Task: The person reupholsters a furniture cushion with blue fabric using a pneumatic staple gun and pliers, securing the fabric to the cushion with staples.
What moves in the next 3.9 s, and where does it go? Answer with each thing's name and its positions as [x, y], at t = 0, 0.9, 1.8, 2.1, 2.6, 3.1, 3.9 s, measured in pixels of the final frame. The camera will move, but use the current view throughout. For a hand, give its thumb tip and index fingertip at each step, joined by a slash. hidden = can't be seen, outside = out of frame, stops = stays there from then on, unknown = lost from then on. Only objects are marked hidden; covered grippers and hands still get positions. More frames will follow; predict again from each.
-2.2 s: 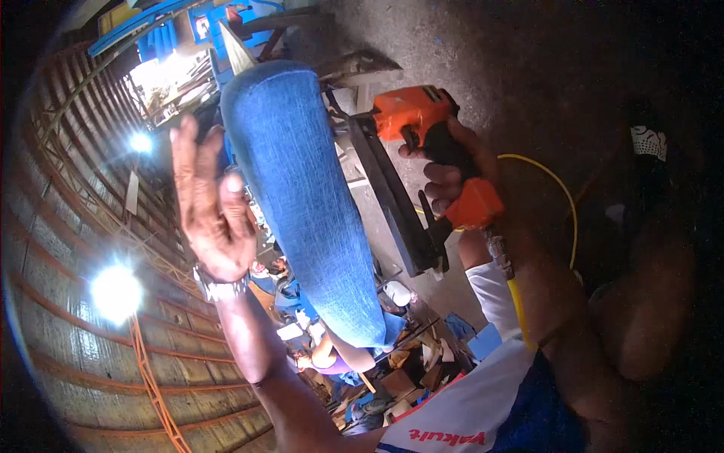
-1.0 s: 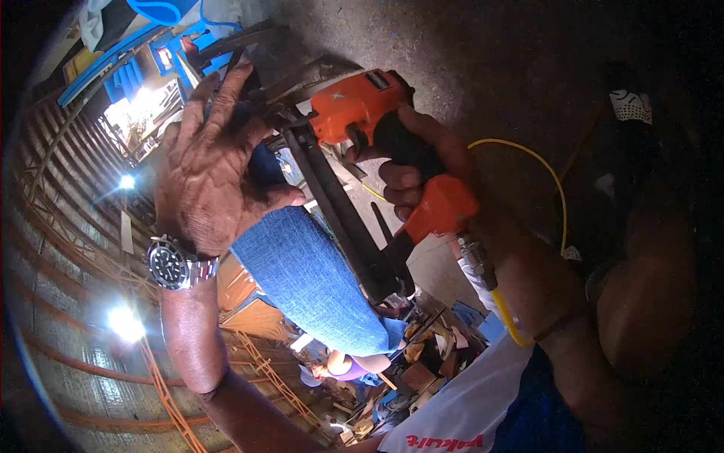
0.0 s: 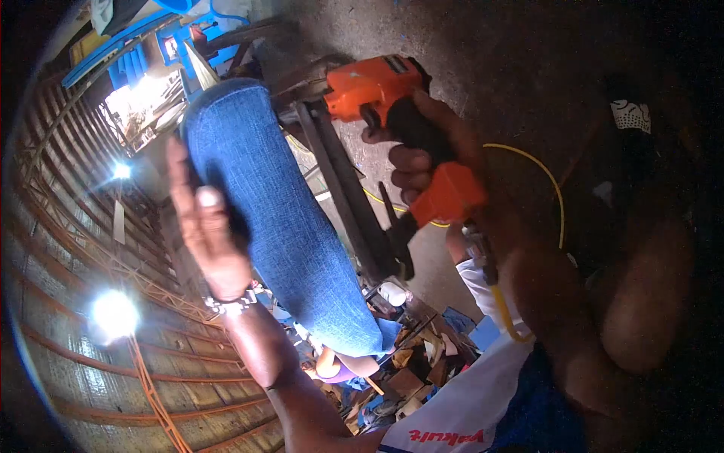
orange pneumatic staple gun: [385, 142] [383, 168] [522, 109] [524, 128] stops
left hand: [204, 191]/[175, 148] [316, 190]/[207, 120] [250, 264]/[225, 225] [251, 259]/[227, 230] [260, 292]/[234, 252] [306, 285]/[272, 261] [233, 298]/[228, 272]
right hand: [424, 93]/[367, 134] [427, 121]/[373, 157] [524, 137]/[523, 104] [402, 147]/[387, 150] [332, 159]/[317, 162] [333, 146]/[321, 151] [329, 159]/[327, 149]

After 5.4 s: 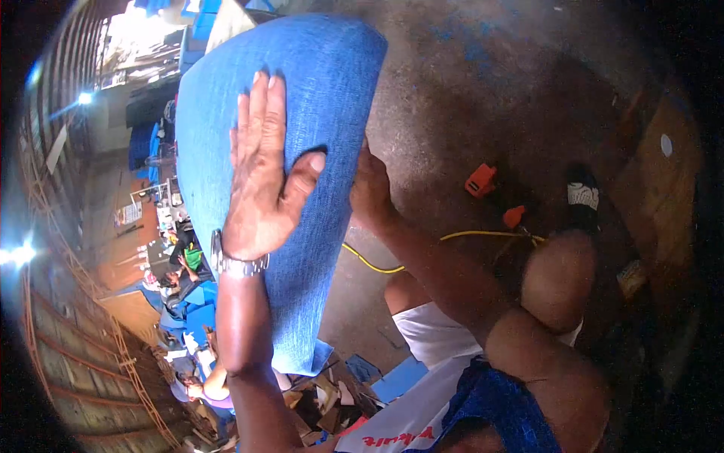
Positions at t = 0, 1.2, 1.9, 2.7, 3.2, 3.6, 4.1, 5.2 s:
orange pneumatic staple gun: [494, 193] [494, 193] [494, 190] [439, 215] [412, 227] [422, 208] [474, 167] [495, 213]
left hand: [323, 157]/[277, 80] [348, 252]/[353, 204] [352, 248]/[347, 202] [352, 249]/[342, 213] [340, 247]/[345, 212] [348, 257]/[348, 220] unknown
right hand: [359, 138]/[334, 154] [357, 174]/[349, 191] [489, 205]/[502, 185] [469, 188]/[432, 202] [443, 195]/[404, 211] [454, 174]/[423, 192] [473, 189]/[479, 161] [350, 203]/[325, 204]

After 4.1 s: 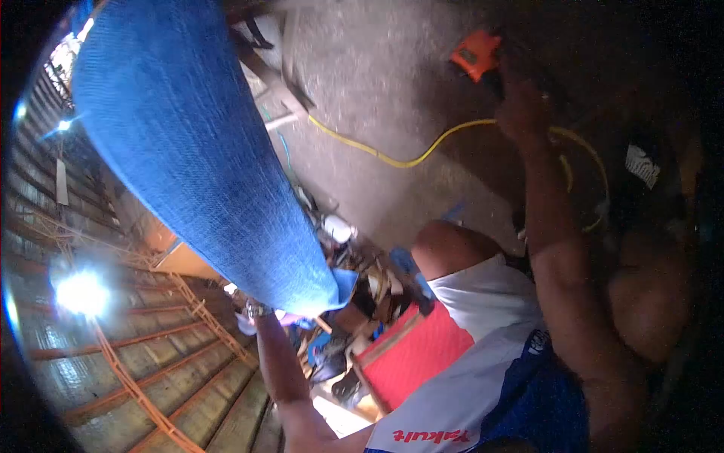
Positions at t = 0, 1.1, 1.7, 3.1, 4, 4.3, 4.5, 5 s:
orange pneumatic staple gun: [493, 66] [526, 119] [526, 119] [526, 119] [526, 119] [526, 119] [524, 114] [489, 103]
right hand: [494, 93]/[499, 58] [308, 180]/[286, 179] [305, 159]/[293, 147] [285, 185]/[285, 152] [300, 185]/[287, 167] [377, 127]/[385, 110] [507, 114]/[523, 102] [478, 113]/[489, 104]

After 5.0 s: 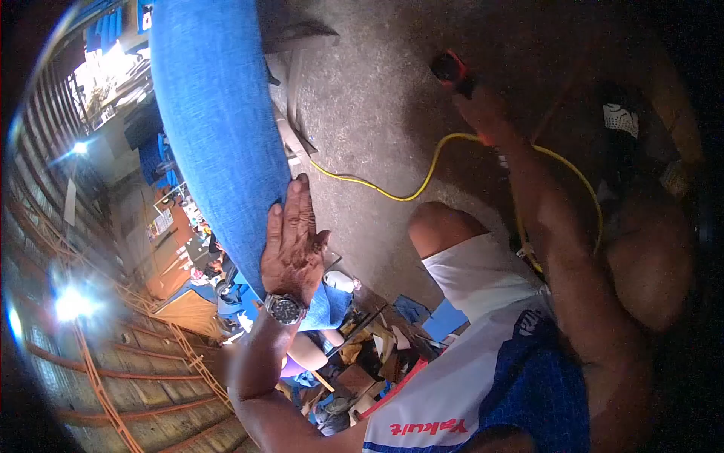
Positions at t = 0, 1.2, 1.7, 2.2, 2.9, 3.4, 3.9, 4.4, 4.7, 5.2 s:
orange pneumatic staple gun: [462, 88] [373, 180] [370, 165] [451, 76] [508, 111] stops
left hand: [323, 231]/[303, 189] [321, 230]/[312, 190] [321, 229]/[304, 188] [375, 308]/[368, 271] [246, 298]/[225, 268] [247, 299]/[226, 277] [239, 281]/[210, 249] [211, 148]/[167, 114] [244, 256]/[198, 232] [274, 292]/[219, 262]
right hand: [454, 98]/[464, 94] [400, 137]/[365, 174] [401, 115]/[361, 147] [449, 106]/[447, 65] [358, 143]/[345, 151] [300, 163]/[278, 170] [298, 169]/[287, 168] [301, 165]/[288, 168] [302, 197]/[293, 196] [300, 214]/[298, 207]

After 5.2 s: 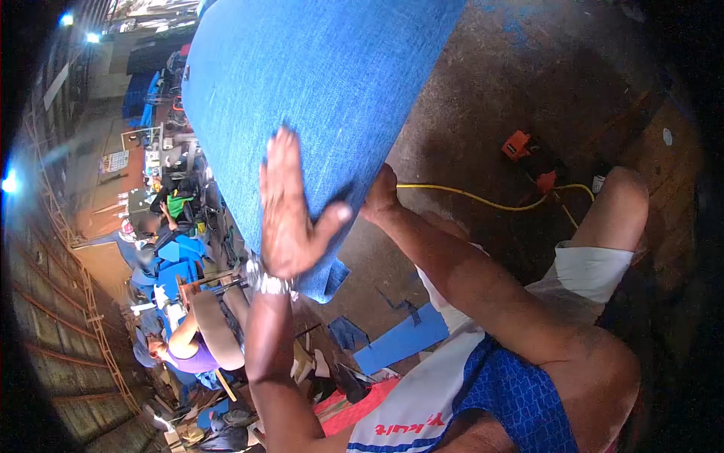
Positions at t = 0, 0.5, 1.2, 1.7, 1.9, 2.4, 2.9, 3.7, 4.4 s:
orange pneumatic staple gun: [529, 159] [529, 159] [529, 159] [526, 153] [527, 152] [497, 132] [448, 187] [456, 171] [484, 129]
left hand: [347, 198]/[292, 132] [394, 48]/[382, 2] [384, 161]/[404, 119] [375, 198]/[386, 161] [396, 206]/[399, 168] [388, 211]/[382, 177] [373, 219]/[378, 179] [380, 218]/[374, 177] [374, 225]/[346, 157]
right hand: [352, 159]/[343, 156] [359, 154]/[347, 156] [363, 136]/[371, 121] [506, 148]/[522, 141] [518, 159]/[530, 149] [489, 122]/[479, 132] [461, 163]/[430, 187] [469, 146]/[440, 167] [473, 135]/[476, 119]

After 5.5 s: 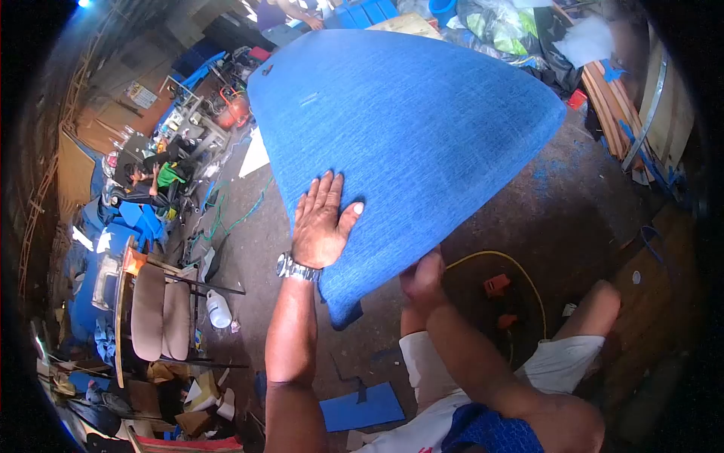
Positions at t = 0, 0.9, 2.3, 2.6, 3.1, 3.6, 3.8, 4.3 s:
left hand: [360, 206]/[335, 176] [361, 207]/[336, 177] [430, 239]/[460, 204] [465, 225]/[491, 191] [395, 272]/[419, 252] [384, 279]/[400, 256] [389, 281]/[388, 258] [384, 283]/[411, 262]
right hand: [425, 238]/[418, 234] [418, 231]/[396, 221] [402, 228]/[405, 218] [391, 227]/[398, 213] [387, 234]/[382, 225] [430, 246]/[430, 238] [497, 286]/[507, 280] [493, 317]/[504, 304]

